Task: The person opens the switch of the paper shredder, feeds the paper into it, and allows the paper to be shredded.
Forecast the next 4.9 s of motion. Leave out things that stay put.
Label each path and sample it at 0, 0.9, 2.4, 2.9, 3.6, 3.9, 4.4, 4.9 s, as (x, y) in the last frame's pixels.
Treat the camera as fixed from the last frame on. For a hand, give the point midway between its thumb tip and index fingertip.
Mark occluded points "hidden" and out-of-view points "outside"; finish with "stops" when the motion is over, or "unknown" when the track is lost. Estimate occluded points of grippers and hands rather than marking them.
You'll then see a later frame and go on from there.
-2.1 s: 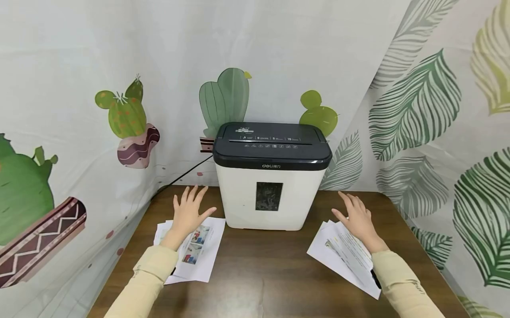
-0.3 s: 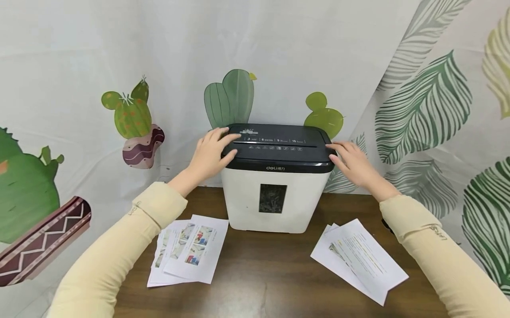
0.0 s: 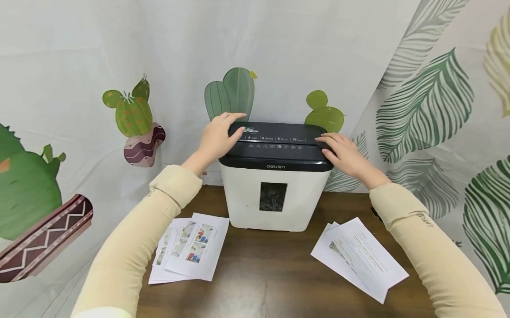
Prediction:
left hand: (247, 122) (260, 134) (256, 138) unknown
right hand: (322, 145) (312, 143) stops

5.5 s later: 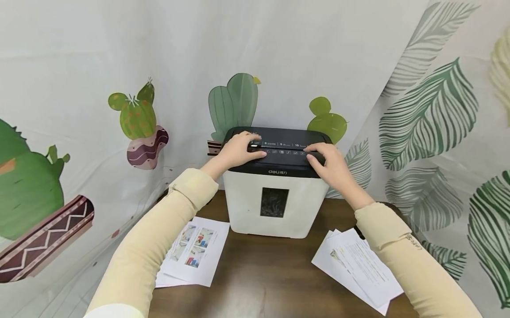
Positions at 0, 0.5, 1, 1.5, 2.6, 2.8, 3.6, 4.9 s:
left hand: (265, 146) (262, 162) (244, 182) (230, 209) (198, 235) (196, 238) (179, 249) (180, 252)
right hand: (309, 153) (296, 186) (286, 201) (283, 220) (271, 243) (263, 249) (243, 268) (248, 257)

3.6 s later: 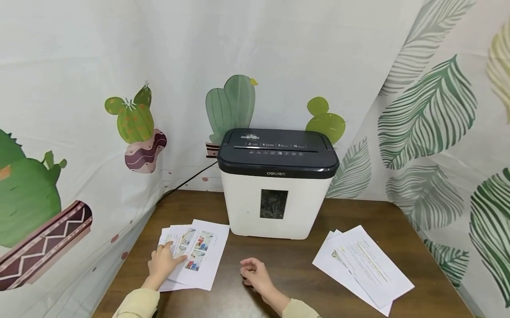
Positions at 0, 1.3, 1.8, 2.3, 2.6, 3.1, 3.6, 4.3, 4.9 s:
paper sheet with red and blue photos: (198, 254) (196, 255) (195, 255) (193, 257) (192, 258) (198, 264) (211, 267) (225, 272) (230, 271)
right hand: (243, 270) (248, 260) (248, 260) (249, 260) (250, 259) (253, 257) (258, 252) (252, 264) (254, 268)

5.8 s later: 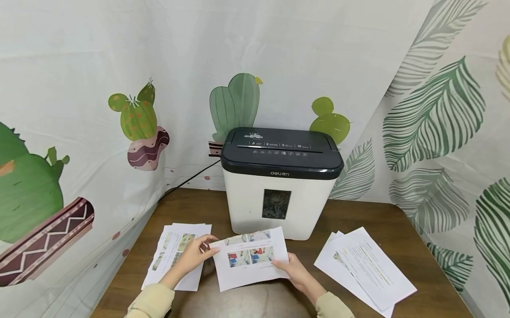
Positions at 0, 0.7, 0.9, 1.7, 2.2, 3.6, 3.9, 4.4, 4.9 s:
paper sheet with red and blue photos: (250, 258) (262, 252) (263, 251) (261, 248) (258, 248) (267, 236) (271, 229) (274, 219) (274, 208)
left hand: (220, 246) (240, 254) (244, 252) (244, 248) (239, 249) (244, 234) (246, 225) (246, 217) (244, 204)
right hand: (272, 260) (285, 257) (286, 256) (286, 253) (289, 249) (303, 243) (307, 237) (312, 226) (315, 215)

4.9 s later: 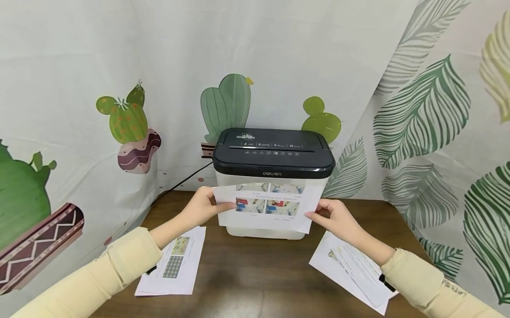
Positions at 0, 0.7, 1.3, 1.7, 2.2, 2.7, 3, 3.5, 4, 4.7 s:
paper sheet with red and blue photos: (267, 208) (270, 176) (270, 137) (273, 132) (272, 137) (274, 128) (272, 132) (274, 134) (272, 139) (272, 145)
left hand: (236, 205) (233, 174) (229, 136) (237, 127) (235, 136) (237, 126) (238, 131) (237, 129) (236, 133) (241, 135)
right hand: (308, 214) (316, 185) (320, 145) (317, 137) (316, 143) (315, 140) (315, 131) (315, 133) (314, 139) (310, 144)

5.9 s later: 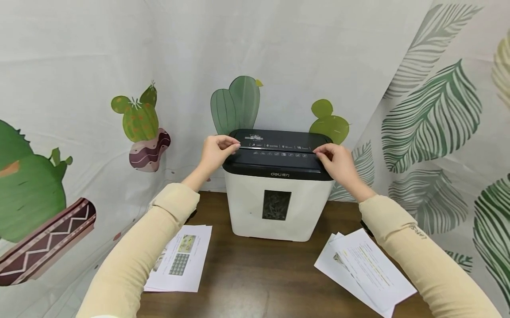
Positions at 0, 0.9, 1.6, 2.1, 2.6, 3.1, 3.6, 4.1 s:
paper sheet with gray grid and green photos: (180, 258) (180, 258) (180, 258) (180, 258) (180, 258) (184, 259) (185, 259) (192, 266)
left hand: (240, 145) (209, 185) (188, 211) (180, 235) (177, 241) (178, 243) (177, 243) (191, 247)
right hand: (319, 153) (307, 183) (294, 212) (287, 231) (268, 250) (251, 252) (248, 248) (248, 247)

